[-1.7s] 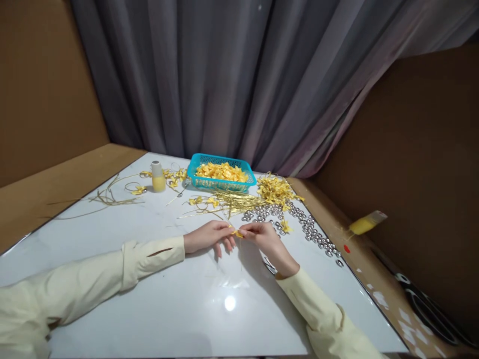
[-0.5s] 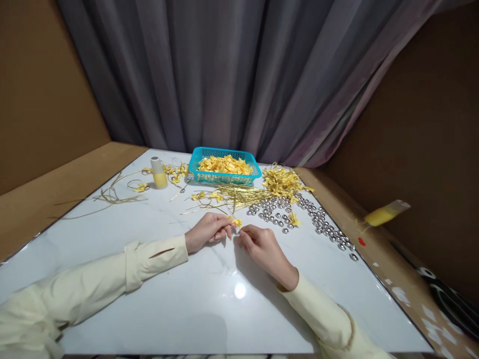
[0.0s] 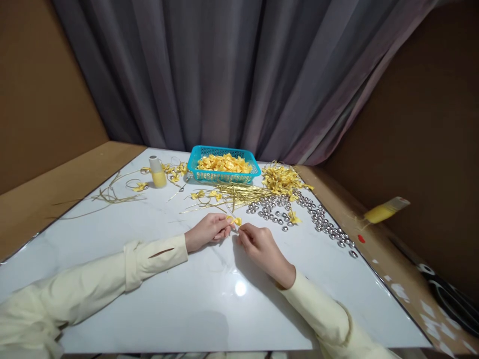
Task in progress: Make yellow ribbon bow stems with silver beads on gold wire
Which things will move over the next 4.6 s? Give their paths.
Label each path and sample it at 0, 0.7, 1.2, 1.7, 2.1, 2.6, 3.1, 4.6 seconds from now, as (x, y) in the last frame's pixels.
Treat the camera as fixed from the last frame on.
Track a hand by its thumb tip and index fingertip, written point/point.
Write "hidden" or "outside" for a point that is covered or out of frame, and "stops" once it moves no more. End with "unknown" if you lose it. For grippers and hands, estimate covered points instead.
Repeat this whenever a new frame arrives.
yellow ribbon bow: (236, 221) (235, 219) (236, 219) (237, 222) (244, 226) (243, 244) (239, 234) (236, 234)
left hand: (237, 219)/(234, 229) (237, 220)/(234, 228) (238, 218)/(232, 229) (238, 225)/(231, 236) (241, 223)/(235, 234) (244, 234)/(241, 236) (244, 241)/(241, 239) (241, 234)/(238, 242)
right hand: (244, 233)/(242, 244) (241, 235)/(239, 243) (240, 235)/(236, 241) (241, 230)/(238, 237) (250, 214)/(252, 216) (239, 229)/(242, 223) (239, 222)/(247, 218) (246, 215)/(253, 214)

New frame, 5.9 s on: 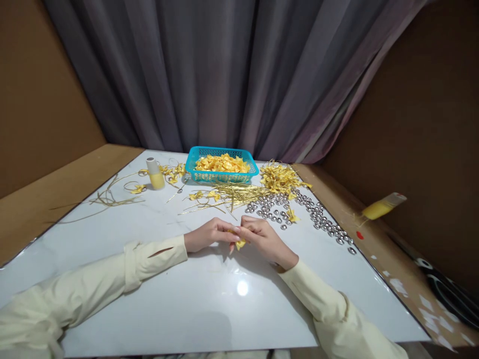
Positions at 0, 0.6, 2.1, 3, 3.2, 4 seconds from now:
yellow ribbon bow: (239, 243) (241, 243) (243, 234) (246, 243) stops
needle with thin gold thread: hidden hidden (268, 198) (258, 224) (259, 220) (251, 215)
left hand: (243, 240)/(240, 247) (245, 241)/(241, 249) (245, 240)/(244, 256) (247, 251)/(240, 265) (246, 249)/(234, 265) (247, 250)/(229, 261)
right hand: (235, 228)/(243, 249) (235, 229)/(250, 245) (270, 199)/(280, 218) (266, 210)/(262, 204) (259, 207)/(260, 210) (252, 215)/(255, 221)

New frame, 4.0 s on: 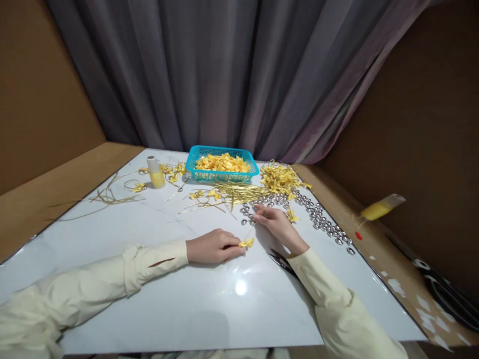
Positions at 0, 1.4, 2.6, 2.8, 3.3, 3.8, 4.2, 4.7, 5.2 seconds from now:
silver bead: (244, 221) (244, 221) (245, 230) (253, 222) (265, 236) (245, 255) (246, 257) (247, 267) (242, 251)
needle with thin gold thread: (251, 215) (246, 226) (247, 232) (259, 228) (264, 238) (251, 264) hidden hidden hidden
left hand: (247, 251)/(229, 261) (245, 251)/(230, 260) (245, 250)/(233, 261) (244, 248)/(239, 259) (245, 244)/(239, 259) (244, 245)/(243, 257) (243, 250)/(244, 263) (247, 259)/(252, 257) (244, 239)/(239, 257)
right hand: (252, 215)/(255, 221) (251, 229)/(246, 229) (250, 231)/(252, 233) (252, 219)/(260, 222) (265, 233)/(267, 237) (260, 261)/(260, 266) (252, 246)/(249, 251) (251, 245)/(247, 246) (258, 241)/(255, 241)

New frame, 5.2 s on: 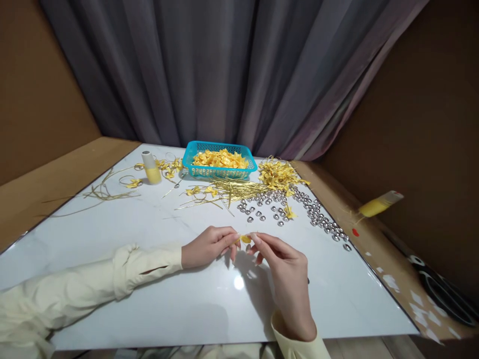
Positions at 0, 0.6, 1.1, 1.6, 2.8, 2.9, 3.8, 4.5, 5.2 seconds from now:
yellow ribbon bow: (244, 239) (242, 230) (241, 230) (243, 231) (242, 226) (243, 228) stops
left hand: (240, 235)/(236, 253) (241, 228)/(238, 242) (240, 226)/(234, 235) (240, 227)/(236, 236) (239, 226)/(236, 232) (240, 227)/(236, 233) stops
right hand: (254, 237)/(251, 237) (250, 242)/(246, 242) (255, 245)/(246, 236) (253, 244)/(246, 247) (246, 241)/(242, 245) (245, 241)/(241, 246) (245, 242)/(243, 250) stops

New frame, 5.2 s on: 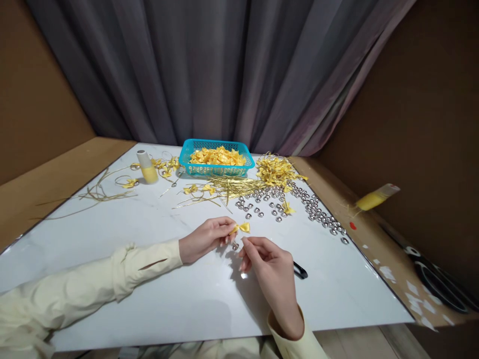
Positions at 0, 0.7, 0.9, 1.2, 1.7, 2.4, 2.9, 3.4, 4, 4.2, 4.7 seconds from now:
yellow ribbon bow: (242, 227) (243, 228) (243, 228) (243, 229) (241, 233) (239, 233) (240, 233) (240, 239) (240, 232) (239, 230) (242, 240)
needle with thin gold thread: (242, 236) (242, 236) (242, 236) (242, 237) (241, 240) (240, 241) (241, 241) (239, 246) (241, 241) (240, 240) (254, 233)
left hand: (240, 225)/(236, 232) (240, 225)/(236, 233) (241, 226)/(237, 233) (241, 227)/(236, 234) (240, 229)/(237, 240) (233, 235)/(238, 245) (231, 235)/(236, 244) (227, 245)/(238, 249) (227, 234)/(235, 241) (228, 234)/(235, 239) (234, 241)/(237, 248)
right hand: (244, 240)/(241, 249) (243, 240)/(241, 250) (244, 239)/(241, 249) (243, 239)/(240, 250) (242, 241)/(240, 253) (244, 243)/(241, 258) (243, 243)/(241, 256) (241, 247)/(239, 260) (242, 245)/(242, 241) (241, 245)/(243, 243) (252, 235)/(259, 232)

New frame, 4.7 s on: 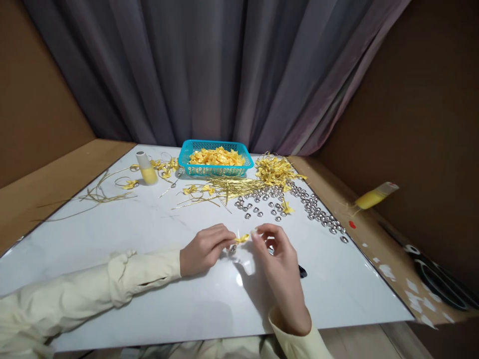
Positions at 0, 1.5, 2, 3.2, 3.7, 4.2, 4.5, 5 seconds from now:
yellow ribbon bow: (241, 239) (263, 296) (255, 253) (248, 249) (244, 248) (246, 249) (241, 247) (241, 246)
silver bead: (232, 250) (253, 298) (252, 260) (251, 256) (241, 253) (239, 260) (237, 254) (241, 251)
needle with thin gold thread: (252, 232) (262, 261) (278, 237) hidden hidden hidden hidden hidden
left hand: (232, 240)/(236, 247) (255, 281)/(253, 305) (247, 249)/(245, 261) (244, 245)/(245, 256) (241, 244)/(236, 260) (241, 245)/(227, 266) (240, 241)/(224, 261) (239, 242)/(227, 265)
right hand: (251, 234)/(258, 231) (264, 238)/(263, 226) (284, 232)/(283, 232) (252, 250)/(250, 265) (243, 254)/(244, 264) (244, 252)/(250, 261) (240, 257)/(250, 266) (246, 258)/(244, 263)

